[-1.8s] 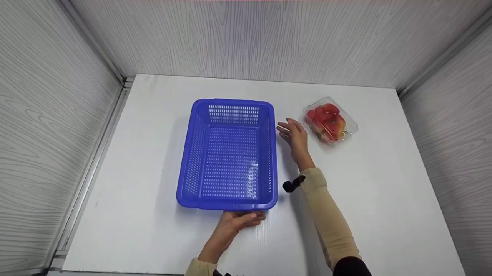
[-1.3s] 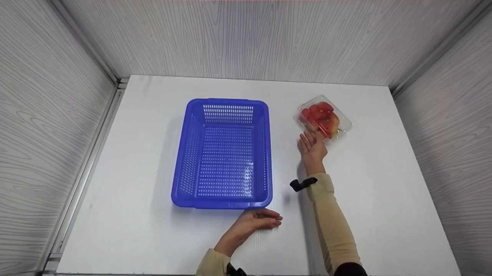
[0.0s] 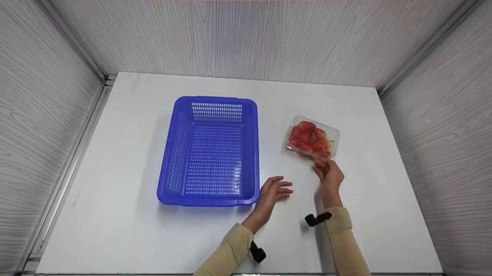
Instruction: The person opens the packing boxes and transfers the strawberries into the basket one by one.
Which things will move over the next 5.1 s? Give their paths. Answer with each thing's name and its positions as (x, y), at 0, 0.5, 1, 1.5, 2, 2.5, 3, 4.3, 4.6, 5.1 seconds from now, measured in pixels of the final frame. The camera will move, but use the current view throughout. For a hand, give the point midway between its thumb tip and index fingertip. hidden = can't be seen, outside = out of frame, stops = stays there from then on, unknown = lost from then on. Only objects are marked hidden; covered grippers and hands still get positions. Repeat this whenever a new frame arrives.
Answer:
clear plastic clamshell box: (311, 140) (307, 151) stops
left hand: (279, 177) (282, 170) (281, 168) (283, 168) (283, 168) (285, 170) (284, 168) (286, 171) stops
right hand: (321, 155) (322, 166) (323, 168) (323, 174) (284, 167) (286, 171) (284, 168) (294, 145) (296, 130) (293, 104)

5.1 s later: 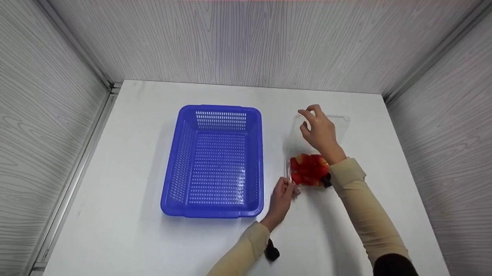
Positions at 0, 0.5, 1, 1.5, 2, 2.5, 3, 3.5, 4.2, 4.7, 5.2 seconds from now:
left hand: (291, 181) (292, 181) (291, 181) (289, 185) (291, 226) (201, 176) (165, 141) (168, 147) stops
right hand: (298, 113) (290, 114) (284, 122) (290, 115) (294, 122) (299, 149) (310, 157) (306, 159) (300, 160) (300, 160) (303, 153)

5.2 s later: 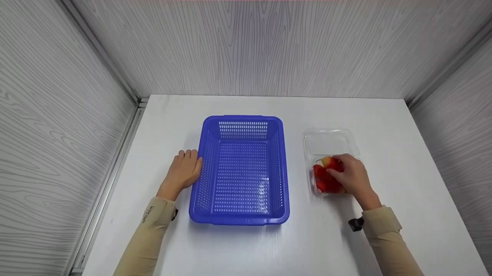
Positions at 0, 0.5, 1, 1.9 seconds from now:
red and yellow strawberry: (330, 163) (319, 147) (288, 130) hidden
right hand: (326, 160) (313, 145) (282, 127) unknown

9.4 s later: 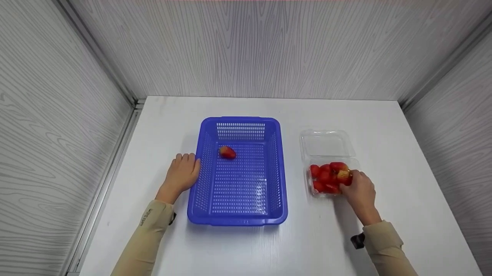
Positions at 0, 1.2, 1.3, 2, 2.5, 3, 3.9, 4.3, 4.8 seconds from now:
red and yellow strawberry: (344, 177) (329, 159) (325, 157) (290, 145) (267, 142) (255, 143) (245, 152) stops
right hand: (343, 174) (324, 156) (320, 154) (285, 141) (262, 138) (250, 140) (245, 151) stops

